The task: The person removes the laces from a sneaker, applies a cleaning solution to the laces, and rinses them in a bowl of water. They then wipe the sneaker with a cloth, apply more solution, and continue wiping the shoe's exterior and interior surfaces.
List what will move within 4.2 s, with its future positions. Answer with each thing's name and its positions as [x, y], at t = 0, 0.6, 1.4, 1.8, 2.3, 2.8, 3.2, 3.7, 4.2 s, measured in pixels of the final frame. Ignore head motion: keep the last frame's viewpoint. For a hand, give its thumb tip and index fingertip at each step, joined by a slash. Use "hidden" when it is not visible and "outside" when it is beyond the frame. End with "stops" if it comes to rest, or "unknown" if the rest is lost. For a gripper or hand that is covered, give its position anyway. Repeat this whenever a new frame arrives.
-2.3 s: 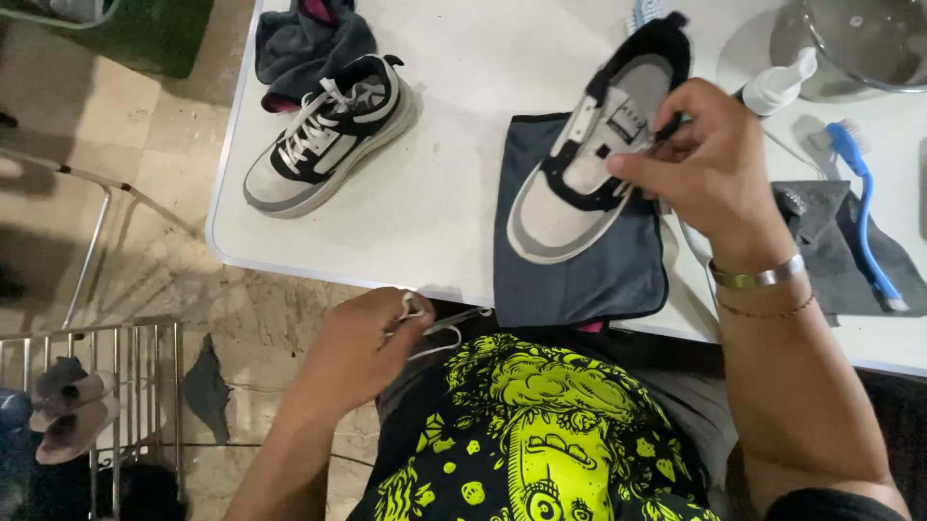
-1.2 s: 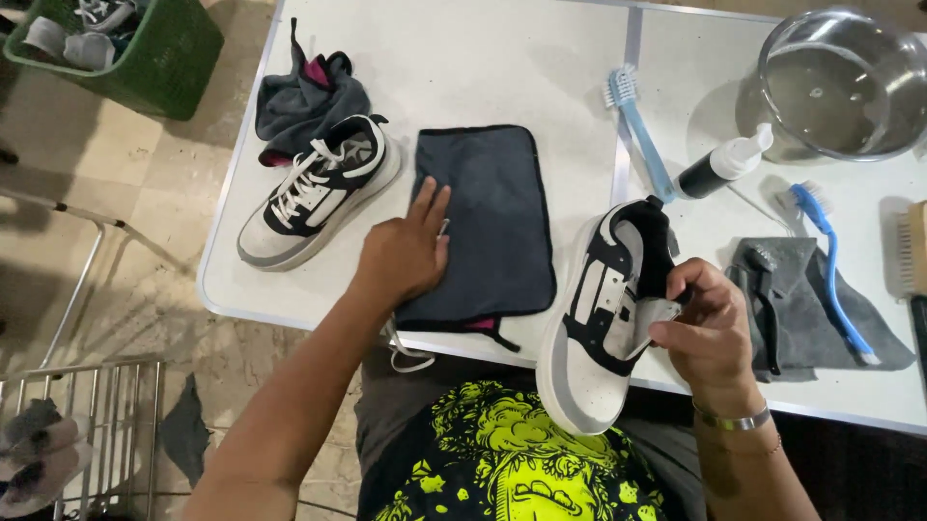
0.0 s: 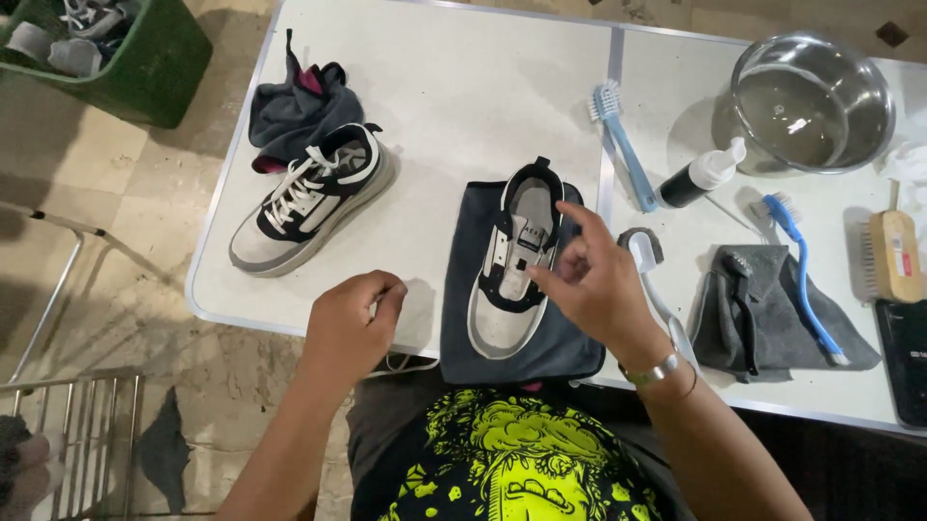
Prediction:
white shoelace: [398, 365] [502, 393] [506, 378] [501, 385] [519, 408] [520, 415] [527, 430] [534, 431] [524, 421]
left hand: [402, 288]/[408, 294] [517, 398]/[536, 390] [515, 395]/[521, 371] [510, 393]/[505, 388] [519, 416]/[515, 402] [526, 418]/[511, 387] [524, 424]/[519, 439] [530, 430]/[530, 433] [522, 412]/[520, 418]
right hand: [536, 274]/[560, 210] [527, 379]/[517, 378] [525, 391]/[526, 380] [531, 383]/[532, 395] [526, 412]/[532, 421] [517, 419]/[525, 417] [522, 438]/[535, 433] [534, 438]/[530, 423] [523, 433]/[519, 413]

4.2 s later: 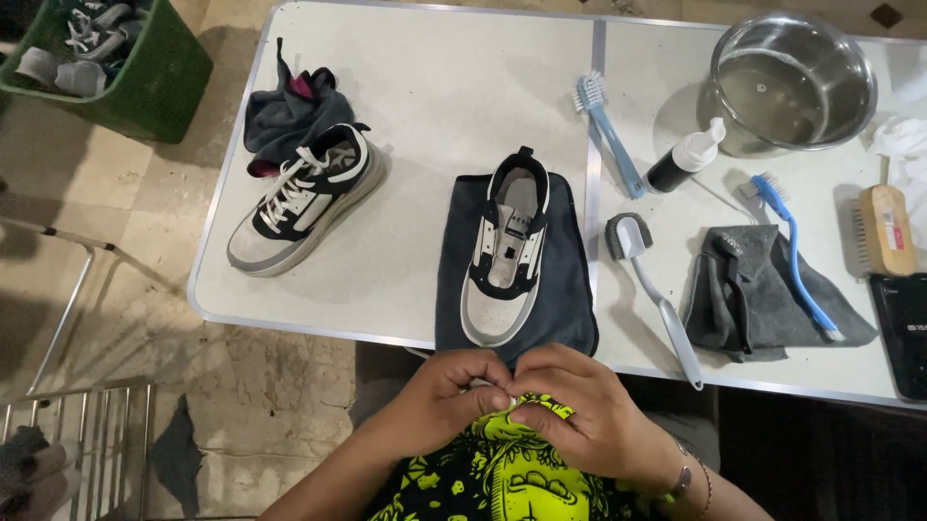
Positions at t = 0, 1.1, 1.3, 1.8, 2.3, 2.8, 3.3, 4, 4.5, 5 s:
white shoelace: [513, 401] [517, 402] [518, 393] [557, 322] [569, 254] [583, 239] [569, 220] [608, 297] [596, 325] [576, 295]
left hand: [511, 394]/[509, 400] [501, 391]/[506, 401] [492, 393]/[502, 402] [401, 344]/[406, 363] [304, 268]/[318, 269] [316, 249]/[328, 255] [272, 218]/[285, 213] [591, 312]/[554, 291] [588, 357]/[625, 255] [492, 257]/[498, 290]
right hand: [510, 411]/[507, 393] [527, 407]/[521, 403] [540, 391]/[531, 387] [726, 300]/[713, 288] [821, 235]/[811, 230] [863, 223]/[863, 217] [868, 220]/[863, 216] [629, 324]/[607, 225] [612, 327]/[588, 324] [657, 326]/[651, 331]

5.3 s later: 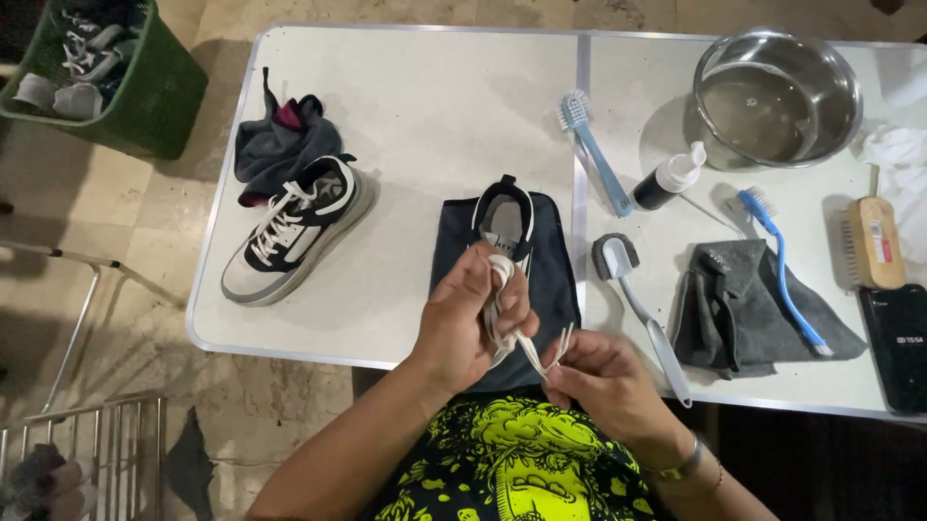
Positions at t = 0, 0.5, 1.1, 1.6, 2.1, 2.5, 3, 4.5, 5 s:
white shoelace: [514, 318] [546, 332] [538, 342] [525, 356] [531, 359] [538, 350] [543, 351] [541, 365] [532, 371]
left hand: [481, 258]/[498, 275] [560, 349]/[555, 344] [541, 364]/[522, 356] [528, 379]/[525, 362] [544, 380]/[540, 330] [541, 353]/[548, 364] [540, 356]/[530, 383] [537, 370]/[506, 386] [524, 366]/[493, 391]
right hand: [546, 372]/[543, 374] [538, 359]/[553, 380] [536, 369]/[543, 331] [533, 359]/[528, 343] [551, 363]/[539, 353] [543, 355]/[534, 337] [537, 363]/[537, 338] [555, 362]/[560, 366] [541, 379]/[530, 348]

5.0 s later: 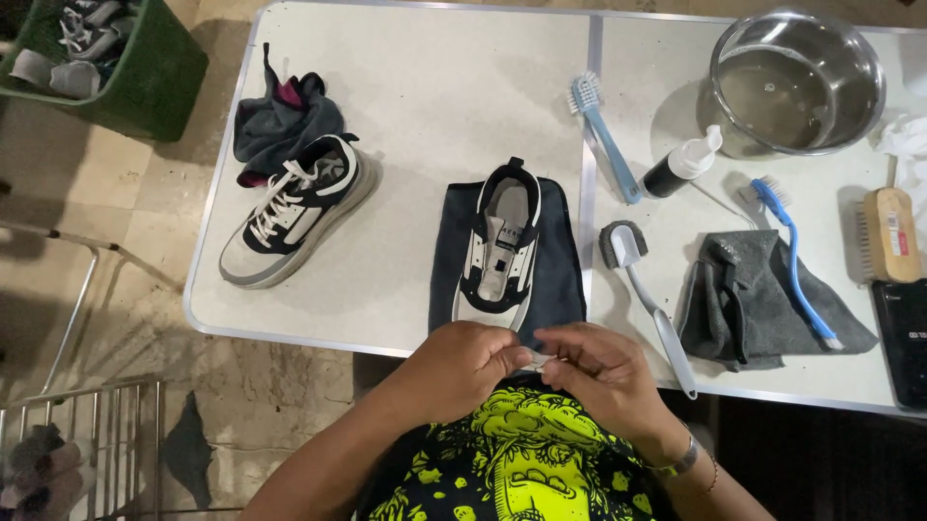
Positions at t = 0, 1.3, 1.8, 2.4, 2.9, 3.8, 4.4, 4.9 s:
white shoelace: [537, 359] [600, 278] [540, 270] [498, 231] [505, 219] [567, 200] [588, 197] [587, 201]
black foam bottle with white pump: [681, 164] [681, 164] [681, 164] [681, 164] [683, 161] [647, 245] [639, 218] [623, 217]
left hand: [530, 354]/[497, 379] [547, 333]/[555, 275] [553, 282]/[555, 230] [500, 233]/[520, 255] [516, 217]/[524, 245] [552, 167]/[598, 171] [578, 162]/[612, 162] [588, 156]/[614, 166]
right hand: [547, 367]/[536, 336] [611, 315]/[585, 332] [547, 314]/[542, 363] [647, 207]/[746, 145] [668, 166]/[726, 125] [616, 273]/[648, 170] [626, 242]/[625, 154] [610, 236]/[618, 174]

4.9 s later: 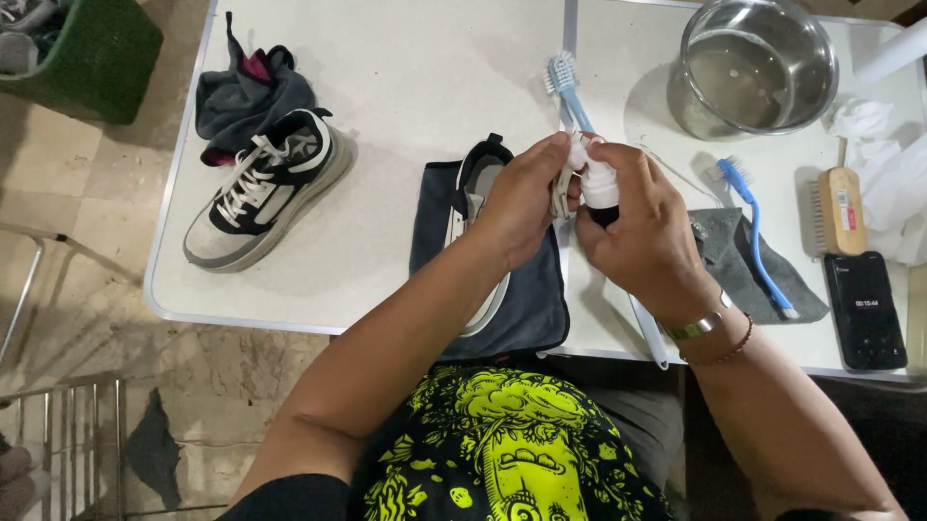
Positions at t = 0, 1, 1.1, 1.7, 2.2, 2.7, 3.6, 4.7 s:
white shoelace: [563, 177] [577, 175] [579, 184] [585, 166] [576, 137] [583, 143] [595, 130] [579, 130]
black foam bottle with white pump: [600, 188] [598, 215] [614, 204] [630, 202] [635, 214] [626, 215] [628, 222] [636, 220]
left hand: [564, 131]/[588, 142] [574, 138]/[593, 133] [581, 138]/[606, 145] [603, 156]/[617, 167] [590, 127]/[601, 167] [587, 107]/[594, 147] [597, 122]/[628, 113] [575, 104]/[600, 102]
right hand: [586, 210]/[594, 146] [580, 234]/[594, 164] [592, 225]/[616, 148] [600, 230]/[631, 142] [602, 243]/[633, 158] [597, 248]/[626, 165] [591, 253]/[621, 173] [595, 249]/[617, 172]

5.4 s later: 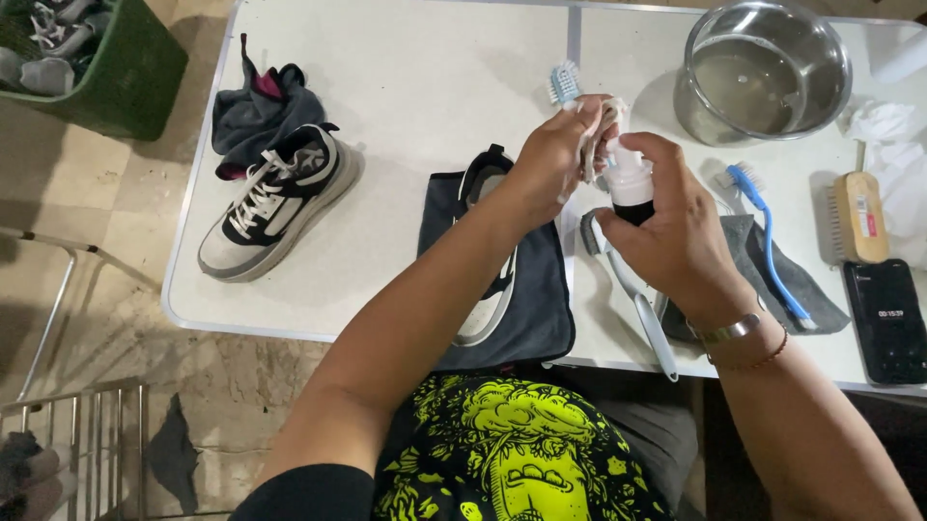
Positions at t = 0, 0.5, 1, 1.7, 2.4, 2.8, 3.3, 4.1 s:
white shoelace: [598, 133] [605, 142] [604, 114] [645, 93] [756, 54] [797, 41] [736, 65] [722, 49]
black foam bottle with white pump: [630, 185] [631, 177] [682, 98] [697, 84] stops
left hand: [594, 98]/[617, 104] [602, 114]/[617, 123] [607, 43]/[604, 95] [648, 55]/[643, 103] [765, 49]/[776, 65] [791, 50]/[786, 55] [734, 121]/[759, 73] [701, 104]/[702, 112]
right hand: [608, 216]/[625, 147] [621, 210]/[647, 121] [660, 123]/[687, 74] [644, 171]/[667, 122] [706, 286]/[707, 285] [715, 291]/[714, 284] stops

